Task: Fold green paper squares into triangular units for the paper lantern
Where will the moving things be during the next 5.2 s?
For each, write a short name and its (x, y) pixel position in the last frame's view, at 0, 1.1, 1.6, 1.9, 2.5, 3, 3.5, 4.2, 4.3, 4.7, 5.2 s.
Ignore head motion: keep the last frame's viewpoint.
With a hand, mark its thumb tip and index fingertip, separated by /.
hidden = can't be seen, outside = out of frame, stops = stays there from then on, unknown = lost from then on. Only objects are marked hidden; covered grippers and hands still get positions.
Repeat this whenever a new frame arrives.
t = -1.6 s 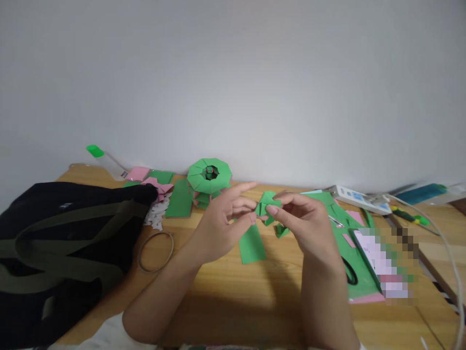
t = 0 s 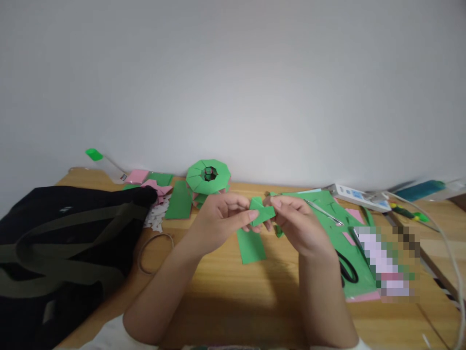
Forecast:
left hand: (260, 213)/(258, 222) (259, 214)/(259, 220) (259, 213)/(258, 217) (258, 213)/(257, 218) (258, 212)/(258, 218) (258, 212)/(258, 218) (257, 211)/(261, 217) (261, 213)/(263, 221) (261, 213)/(263, 221) (255, 207)/(262, 210) (254, 210)/(259, 217)
right hand: (272, 200)/(266, 213) (265, 210)/(267, 214) (270, 209)/(269, 216) (270, 209)/(265, 217) (267, 209)/(267, 213) (267, 205)/(265, 212) (264, 210)/(259, 200) (269, 213)/(264, 210) (269, 213)/(263, 212) (266, 210)/(261, 209) (266, 217)/(260, 215)

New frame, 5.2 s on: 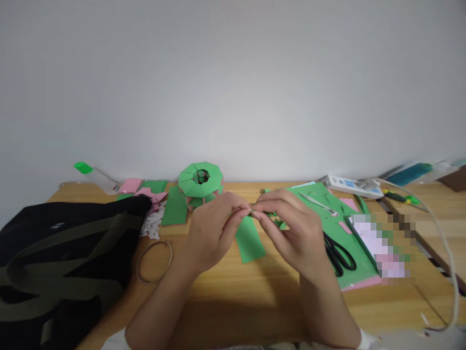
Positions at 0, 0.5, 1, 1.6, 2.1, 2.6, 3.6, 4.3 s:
small folded green paper unit: (251, 209) (252, 212) (256, 214) (270, 190) (265, 194) hidden hidden hidden
rectangular green paper sheet: (249, 240) (249, 240) (249, 240) (249, 240) (251, 244) (242, 227) (243, 201) (255, 228)
left hand: (244, 209)/(249, 215) (237, 205)/(240, 204) (250, 215)/(257, 218) (218, 186)/(221, 177) (254, 232)/(250, 223) (239, 234)/(238, 225) (228, 220)/(247, 228) (243, 220)/(249, 204)
right hand: (256, 214)/(250, 213) (258, 217)/(256, 214) (260, 217)/(259, 216) (275, 190)/(271, 191) (262, 191)/(265, 188) (263, 212)/(260, 216) (277, 213)/(263, 220) (263, 213)/(263, 205)

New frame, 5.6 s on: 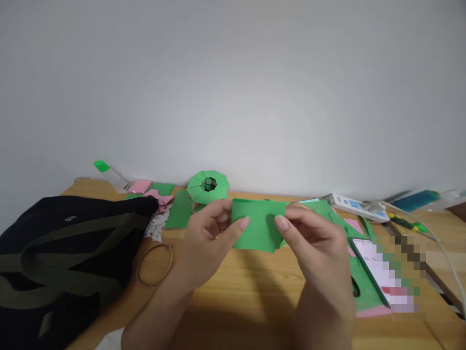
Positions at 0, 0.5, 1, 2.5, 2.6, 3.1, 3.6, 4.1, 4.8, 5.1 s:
rectangular green paper sheet: (258, 225) (259, 231) (260, 234) (247, 284) (247, 280) (251, 271) (247, 275) (250, 286) (256, 281) (256, 281)
left hand: (250, 219)/(254, 212) (253, 224)/(256, 217) (252, 225)/(256, 218) (245, 272)/(240, 274) (243, 262)/(239, 266) (244, 254)/(243, 255) (242, 254)/(246, 260) (248, 258)/(250, 264) (253, 250)/(253, 258) (253, 251)/(254, 256)
right hand: (275, 221)/(277, 229) (280, 219)/(281, 233) (279, 223)/(281, 232) (263, 287)/(271, 309) (265, 284)/(271, 306) (268, 283)/(269, 298) (261, 274)/(262, 283) (257, 260)/(258, 265) (266, 255)/(272, 258) (263, 252)/(266, 252)

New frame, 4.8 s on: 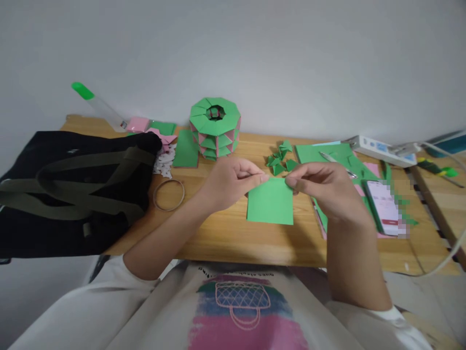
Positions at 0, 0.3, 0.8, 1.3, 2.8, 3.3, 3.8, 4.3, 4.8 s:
rectangular green paper sheet: (270, 202) (271, 202) (269, 205) (250, 203) (257, 196) (266, 195) (270, 194) (273, 193) (280, 198)
left hand: (267, 178)/(266, 185) (268, 178)/(268, 183) (257, 185)/(257, 189) (238, 186)/(237, 191) (261, 195)/(252, 199) (247, 184)/(236, 196) (249, 188)/(237, 202) (257, 191)/(248, 181) (268, 196)/(258, 198)
right hand: (284, 179)/(289, 184) (280, 176)/(282, 178) (269, 188)/(269, 187) (291, 185)/(289, 184) (262, 206)/(262, 185) (295, 201)/(283, 185) (265, 198)/(270, 181) (268, 193)/(269, 182) (271, 197)/(277, 185)

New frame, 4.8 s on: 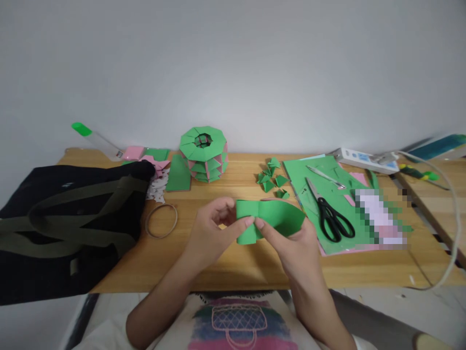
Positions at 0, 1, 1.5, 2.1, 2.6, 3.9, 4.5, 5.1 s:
rectangular green paper sheet: (265, 220) (266, 221) (267, 218) (264, 214) (268, 249) (275, 258) (259, 249) (248, 222)
left hand: (253, 218)/(245, 221) (247, 210)/(243, 214) (249, 210)/(244, 210) (243, 205)/(242, 209) (253, 221)/(249, 225) (247, 225)/(246, 237) (249, 224)/(251, 232) (248, 212)/(244, 210)
right hand: (257, 219)/(263, 206) (258, 219)/(266, 203) (260, 216)/(272, 203) (259, 212)/(271, 194) (252, 208)/(254, 217) (256, 215)/(254, 221) (255, 214)/(259, 222) (264, 188)/(266, 194)

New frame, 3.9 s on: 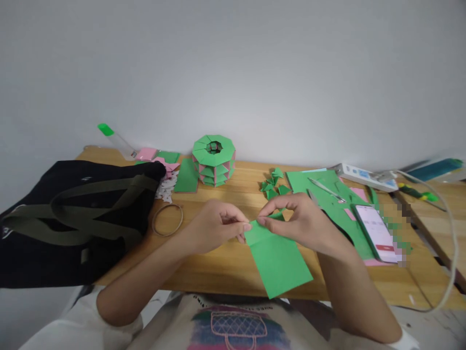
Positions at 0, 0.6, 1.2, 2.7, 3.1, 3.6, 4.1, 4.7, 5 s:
rectangular green paper sheet: (277, 259) (262, 249) (253, 224) (259, 221) (262, 220) (266, 225) stops
left hand: (252, 227)/(251, 238) (254, 226)/(255, 234) (254, 214)/(249, 214) (263, 213)/(259, 222) (264, 212)/(266, 217) (269, 215)/(272, 222) stops
right hand: (261, 218)/(259, 224) (260, 217)/(263, 225) (270, 194)/(270, 200) (263, 214)/(268, 213) (262, 220)/(271, 219) (266, 223)/(276, 219) (266, 222)/(275, 224) stops

